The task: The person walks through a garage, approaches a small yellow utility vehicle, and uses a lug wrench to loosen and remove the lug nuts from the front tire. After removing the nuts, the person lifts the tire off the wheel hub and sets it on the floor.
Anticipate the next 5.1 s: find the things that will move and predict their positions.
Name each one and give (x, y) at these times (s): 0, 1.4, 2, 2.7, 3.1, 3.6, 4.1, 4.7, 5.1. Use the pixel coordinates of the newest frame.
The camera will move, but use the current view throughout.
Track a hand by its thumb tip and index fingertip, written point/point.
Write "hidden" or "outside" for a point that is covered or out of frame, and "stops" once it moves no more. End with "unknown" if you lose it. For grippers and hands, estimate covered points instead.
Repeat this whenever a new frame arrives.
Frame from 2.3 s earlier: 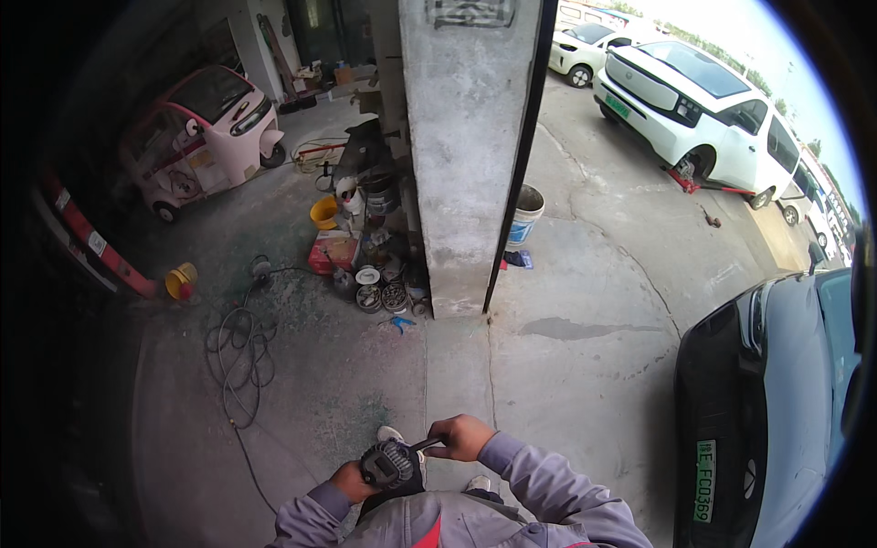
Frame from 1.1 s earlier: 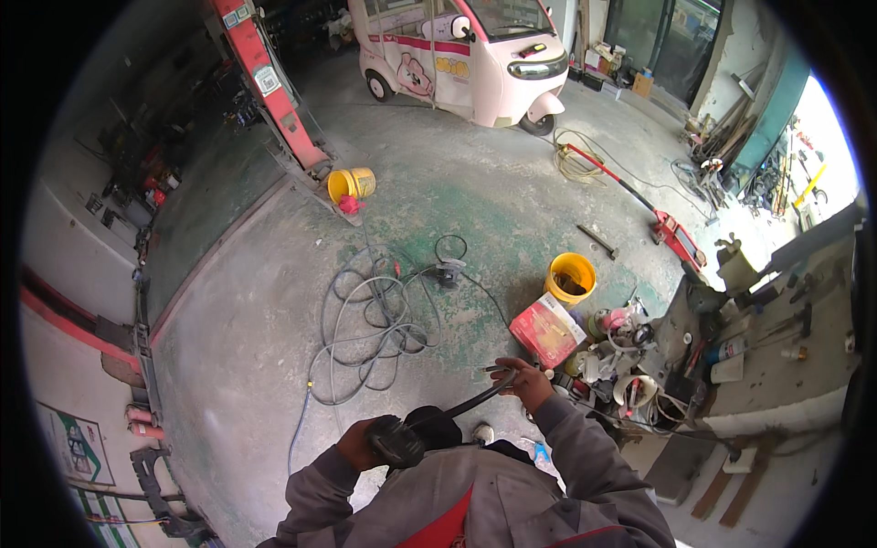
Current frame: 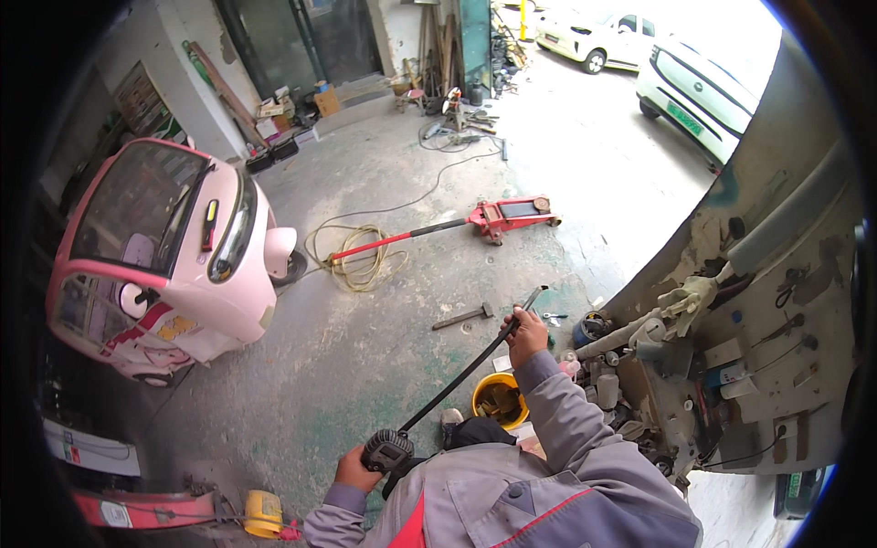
digital tire pressure gauge with hose: (388, 451) (674, 163) (699, 212) hidden hidden hidden hidden hidden hidden
left hand: (382, 469)/(377, 454) (652, 188)/(656, 188) (609, 231)/(610, 229) (390, 353)/(385, 364) (350, 385)/(351, 398) (298, 393)/(301, 404) (263, 383)/(267, 393) (247, 404)/(251, 414) (260, 411)/(262, 417)
right hand: (518, 308)/(514, 308) (799, 95)/(789, 90) (764, 164)/(761, 166) (561, 127)/(568, 127) (419, 228)/(430, 219) (330, 248)/(344, 250) (273, 270)/(286, 273) (360, 306)/(377, 313) (345, 301)/(360, 305)

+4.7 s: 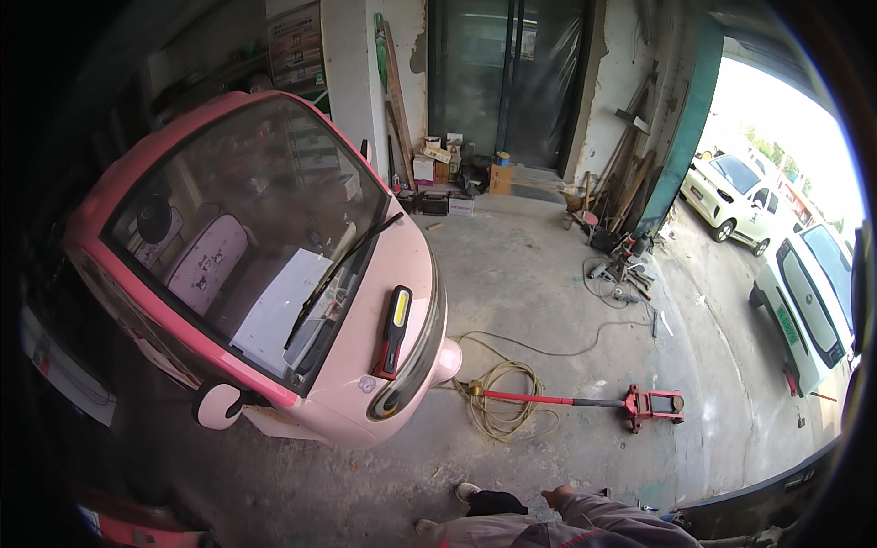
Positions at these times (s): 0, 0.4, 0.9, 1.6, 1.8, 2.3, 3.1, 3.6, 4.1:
left hand: (348, 545)/outside outside outside outside outside outside (122, 475)/(128, 483) (127, 484)/(133, 490) (100, 473)/(105, 479)
right hand: (537, 492)/(550, 501) (518, 477)/(532, 485) (434, 457)/(449, 458) (324, 463)/(334, 460) (319, 459)/(328, 456) (211, 434)/(219, 431) (183, 408)/(188, 405) (120, 377)/(123, 376) (82, 407)/(86, 405)

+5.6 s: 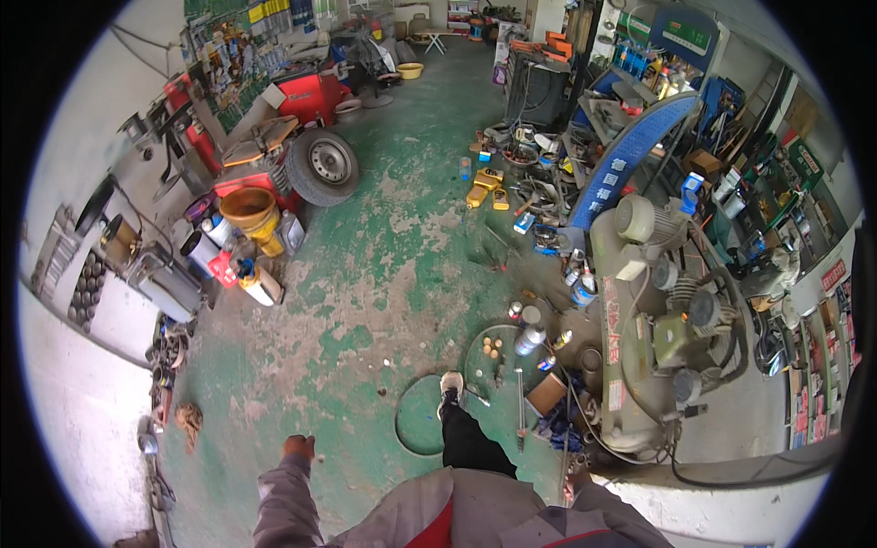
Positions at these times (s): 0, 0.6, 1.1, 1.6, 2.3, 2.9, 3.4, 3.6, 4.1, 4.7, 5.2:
left hand: (314, 440)/(308, 450) (327, 378)/(320, 391) (324, 221)/(319, 235) (336, 223)/(330, 238) (321, 143)/(319, 152) (345, 134)/(348, 138) (351, 118)/(355, 120) (351, 118)/(355, 119) (349, 124)/(353, 124) (326, 151)/(328, 155) (326, 157)/(329, 158)
right hand: (559, 484)/(560, 481) (496, 244)/(498, 251) (489, 248)/(491, 251) (442, 153)/(444, 154) (388, 122)/(392, 125) (304, 143)/(305, 146) (276, 152)/(276, 154) (277, 155)/(278, 157) (276, 150)/(280, 150) (335, 118)/(335, 120) (338, 121)/(338, 122)

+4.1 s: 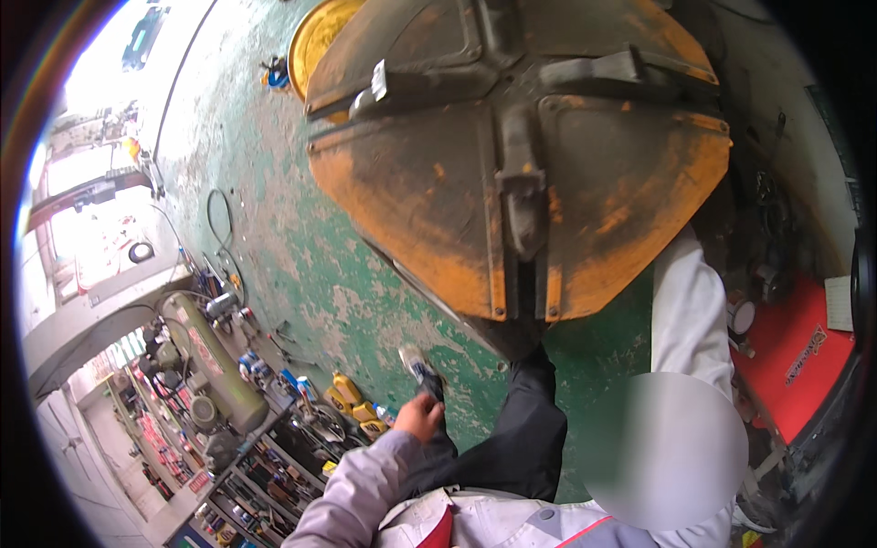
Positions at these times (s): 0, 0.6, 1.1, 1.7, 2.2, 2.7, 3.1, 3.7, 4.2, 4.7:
red-handled valve core tool: hidden (531, 409) (522, 403) (539, 397) (533, 393) (530, 389) (524, 388) (511, 383) (504, 357) (485, 357)
left hand: (443, 404)/(434, 408) (460, 303)/(457, 298) (467, 292)/(467, 294) (456, 286)/(468, 293) (464, 284)/(474, 293) (465, 285)/(472, 300) (465, 285)/(472, 301) (471, 286)/(481, 300) (465, 285)/(474, 298) (463, 291)/(465, 304)
right hand: (653, 176)/(651, 188) (536, 400)/(537, 397) (521, 398)/(523, 395) (538, 393)/(540, 391) (532, 389)/(534, 386) (528, 387)/(530, 384) (522, 386)/(524, 384) (509, 380)/(512, 378) (503, 358)/(506, 355) (492, 357)/(492, 355)

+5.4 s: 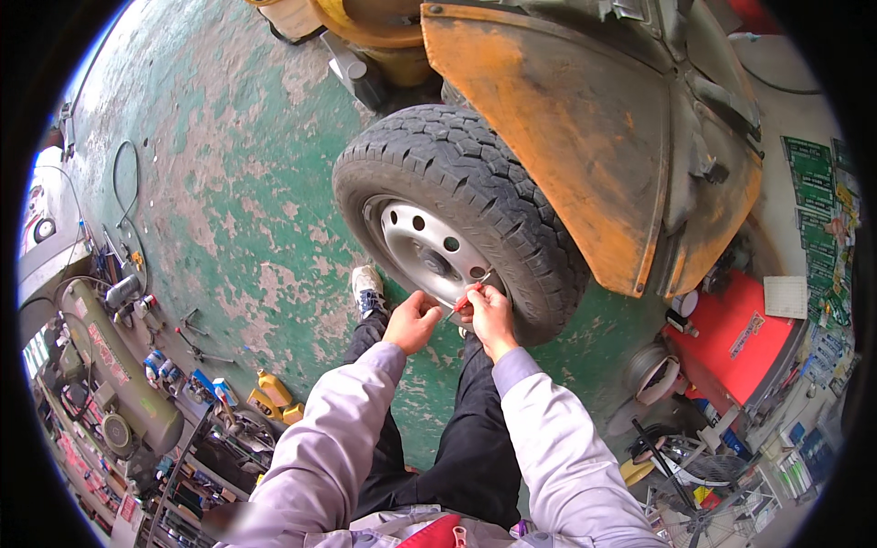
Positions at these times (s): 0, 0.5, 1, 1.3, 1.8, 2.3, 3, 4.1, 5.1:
left hand: (439, 309)/(435, 308) (456, 311)/(450, 310) (459, 311)/(454, 312) (461, 309)/(454, 310) (463, 303)/(461, 302) (460, 289)/(471, 309) (461, 293)/(473, 301) (456, 291)/(466, 303) (453, 285)/(463, 313)
right hand: (470, 290)/(464, 293) (469, 287)/(463, 290) (471, 291)/(465, 291) (472, 288)/(466, 289) (474, 283)/(466, 289) (474, 278)/(472, 291) (472, 278)/(470, 285) (469, 277)/(468, 289) (495, 270)/(484, 272)

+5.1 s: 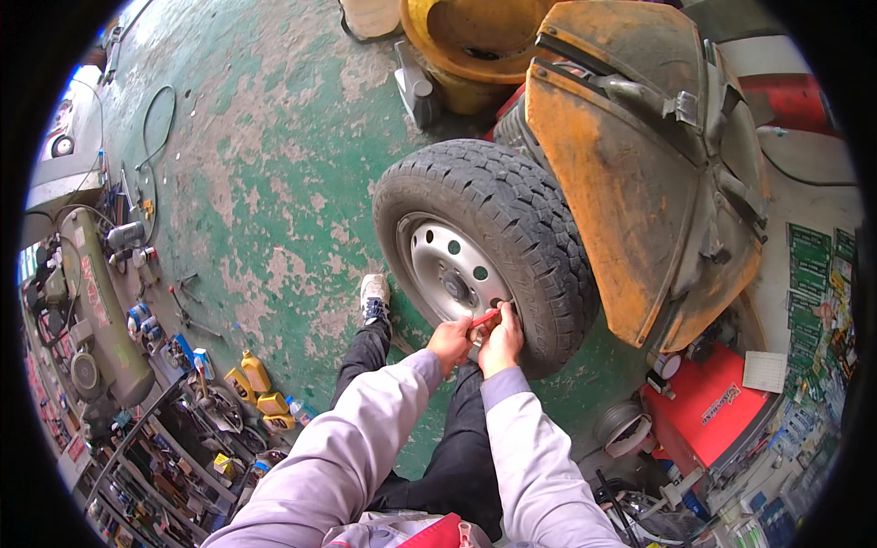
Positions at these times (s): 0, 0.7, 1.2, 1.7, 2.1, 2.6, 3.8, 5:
red-handled valve core tool: (484, 319) (470, 362) (565, 377) (623, 313) hidden hidden hidden hidden
tire on silver steel rim: (484, 255) (484, 255) (484, 255) (484, 255) (484, 255) (484, 255) (472, 273) (593, 327)
left hand: (469, 310)/(473, 337) (459, 360)/(458, 387) (567, 371)/(564, 375) (629, 377)/(626, 347) (505, 360)/(502, 345) (485, 315)/(481, 304) (453, 311)/(451, 253) (603, 360)/(603, 333)
right hand: (508, 304)/(498, 304) (491, 345)/(484, 347) (576, 368)/(565, 368) (637, 300)/(629, 301) (646, 225)/(633, 229) (678, 222)/(671, 212) (560, 340)/(555, 347) (634, 398)/(622, 382)

